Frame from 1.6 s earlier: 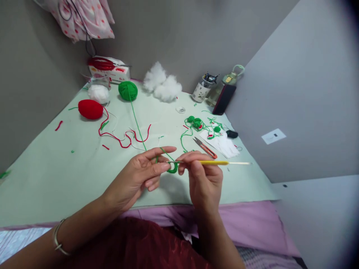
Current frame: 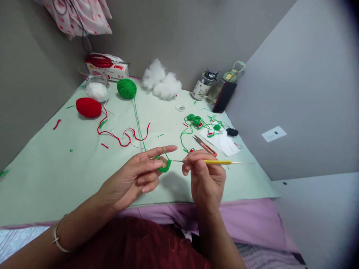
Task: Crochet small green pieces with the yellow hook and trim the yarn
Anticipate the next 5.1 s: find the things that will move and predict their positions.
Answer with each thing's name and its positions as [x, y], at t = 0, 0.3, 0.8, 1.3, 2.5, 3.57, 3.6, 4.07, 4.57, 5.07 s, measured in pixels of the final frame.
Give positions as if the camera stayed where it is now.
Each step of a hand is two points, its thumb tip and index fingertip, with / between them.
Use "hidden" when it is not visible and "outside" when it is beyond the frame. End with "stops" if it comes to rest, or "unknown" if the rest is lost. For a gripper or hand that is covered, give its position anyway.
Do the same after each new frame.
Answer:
yellow crochet hook: [215, 162] [204, 166] [195, 203] [192, 193] [201, 197] [210, 168] [209, 164] [189, 203] [187, 201] [207, 164]
small green crocheted ring: [164, 164] [173, 171] [169, 163] hidden [169, 168] [173, 170] [172, 170] [169, 165] [173, 162] [172, 170]
left hand: [169, 161]/[176, 148] [175, 166]/[177, 148] [172, 162]/[171, 143] [176, 167]/[174, 143] [171, 162]/[177, 151] [175, 168]/[178, 151] [174, 167]/[177, 151] [171, 162]/[176, 150] [173, 164]/[175, 146] [172, 168]/[176, 154]
right hand: [198, 159]/[189, 161] [187, 164]/[179, 164] [175, 175]/[167, 169] [177, 168]/[171, 162] [179, 173]/[170, 168] [188, 164]/[179, 163] [190, 162]/[181, 163] [177, 174]/[167, 170] [172, 171]/[164, 166] [189, 162]/[182, 163]

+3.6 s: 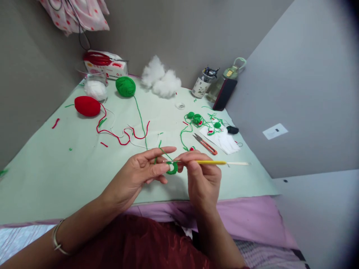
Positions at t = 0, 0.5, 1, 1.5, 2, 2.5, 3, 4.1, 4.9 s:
yellow crochet hook: [209, 162] [189, 201] [186, 199] [207, 162] [204, 164] [200, 168] [196, 158] [200, 198] [212, 171]
small green crocheted ring: [172, 168] [168, 163] [172, 160] [171, 168] [166, 167] [168, 166] [169, 167] [164, 166] [167, 165]
left hand: [174, 165]/[176, 149] [170, 160]/[175, 148] [172, 163]/[174, 144] [171, 166]/[175, 152] [168, 160]/[172, 149] [171, 164]/[173, 149] [167, 160]/[169, 147] [165, 162]/[165, 152] [167, 160]/[166, 143]
right hand: [190, 160]/[181, 161] [176, 172]/[166, 168] [172, 169]/[163, 164] [188, 160]/[181, 161] [184, 161]/[178, 161] [178, 163]/[172, 163] [186, 158]/[180, 160] [175, 178]/[166, 171] [191, 165]/[182, 163]

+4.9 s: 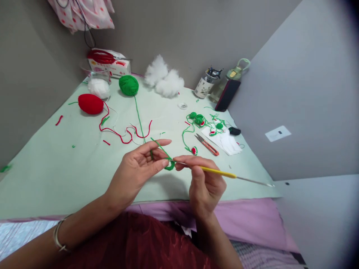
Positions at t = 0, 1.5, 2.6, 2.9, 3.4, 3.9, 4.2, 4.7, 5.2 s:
yellow crochet hook: [216, 172] [190, 203] [215, 168] [215, 174] [212, 170] [212, 182] [200, 213] [205, 191] [213, 166]
left hand: [170, 159]/[170, 142] [168, 156]/[167, 139] [170, 159]/[168, 138] [168, 161]/[170, 140] [170, 163]/[170, 140] [167, 159]/[167, 141] [169, 160]/[167, 142] [172, 162]/[171, 144] [171, 162]/[165, 136]
right hand: [195, 165]/[186, 162] [174, 171]/[169, 167] [194, 162]/[188, 162] [193, 165]/[187, 164] [192, 164]/[186, 164] [186, 171]/[181, 169] [178, 181]/[173, 175] [180, 172]/[176, 168] [194, 164]/[187, 164]

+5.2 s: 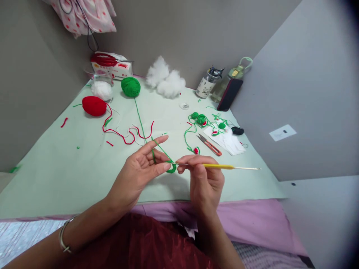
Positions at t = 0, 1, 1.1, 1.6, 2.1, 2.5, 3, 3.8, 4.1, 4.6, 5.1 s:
yellow crochet hook: [216, 167] [198, 195] [198, 196] [214, 185] [212, 168] [214, 163] [212, 165] [189, 191] [214, 159] [200, 165] [181, 176]
small green crocheted ring: [172, 167] [169, 164] [171, 163] [170, 162] [175, 168] [171, 168] [174, 170] [172, 162] [172, 164] [175, 166] [164, 163]
orange thread snips: [210, 146] [210, 146] [210, 146] [210, 146] [210, 146] [210, 146] [210, 146] [210, 146] [210, 146] [210, 146] [207, 139]
left hand: [173, 163]/[167, 137] [172, 161]/[169, 141] [173, 162]/[171, 141] [173, 159]/[170, 138] [177, 166]/[178, 146] [177, 167]/[178, 142] [180, 169]/[180, 148] [178, 158]/[177, 142] [177, 157]/[176, 140] [177, 156]/[178, 144] [173, 157]/[176, 141]
right hand: [197, 164]/[189, 164] [177, 171]/[170, 166] [176, 171]/[171, 165] [187, 170]/[182, 165] [192, 164]/[186, 164] [197, 160]/[189, 162] [195, 162]/[188, 164] [182, 164]/[176, 160] [197, 155]/[191, 156] [181, 159]/[176, 156] [210, 142]/[205, 144]

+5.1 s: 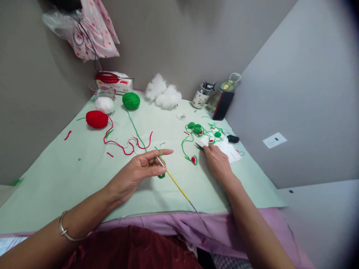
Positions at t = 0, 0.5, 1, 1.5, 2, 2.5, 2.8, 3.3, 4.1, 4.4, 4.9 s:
yellow crochet hook: [177, 185] [178, 174] [176, 164] [184, 137] [176, 141] stops
small green crocheted ring: [161, 173] [162, 165] [161, 157] [157, 153] [161, 154] [160, 155] [156, 150] [158, 150] [160, 153] [162, 150] [171, 142]
orange thread snips: [203, 148] [177, 152] [180, 139] [189, 154] [177, 151] [173, 151] [174, 149] [174, 148] [174, 145] [168, 148] [169, 149]
left hand: [169, 167]/[172, 151] [171, 158]/[174, 144] [168, 150]/[170, 138] [165, 147]/[165, 140] [167, 151]/[166, 151] [165, 151]/[162, 154] [162, 146]/[160, 148] [163, 147]/[161, 147] [164, 150]/[164, 150] [166, 151]/[165, 149] [159, 142]/[158, 144]
right hand: [206, 151]/[202, 153] [174, 155]/[177, 151] [177, 141]/[177, 144] [179, 141]/[179, 145] [168, 149]/[168, 155] [172, 144]/[171, 151] [175, 148]/[172, 148] [176, 149]/[173, 146] [173, 144]/[169, 148] [164, 152]/[165, 155] [175, 142]/[174, 147]

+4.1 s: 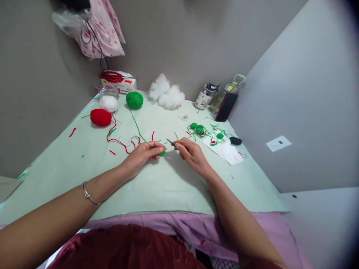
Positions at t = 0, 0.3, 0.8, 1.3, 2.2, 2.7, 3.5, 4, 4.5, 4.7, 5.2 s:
yellow crochet hook: [179, 139] [179, 139] [179, 139] [179, 139] [179, 139] [179, 139] [179, 139] [175, 139] [190, 115] [189, 115] [199, 125]
small green crocheted ring: [162, 152] [164, 149] [173, 142] [185, 130] stops
left hand: [167, 149]/[166, 150] [169, 151]/[167, 148] [162, 141]/[161, 143] [158, 137]/[158, 141] [157, 135]/[155, 142] [158, 135]/[157, 144] [159, 138]/[160, 146] [160, 142]/[160, 146] [162, 143]/[161, 147] [163, 145]/[161, 149] [164, 141]/[165, 153]
right hand: [176, 144]/[171, 148] [167, 151]/[167, 154] [177, 142]/[177, 147] [181, 147]/[181, 146] [192, 135]/[190, 135] unknown

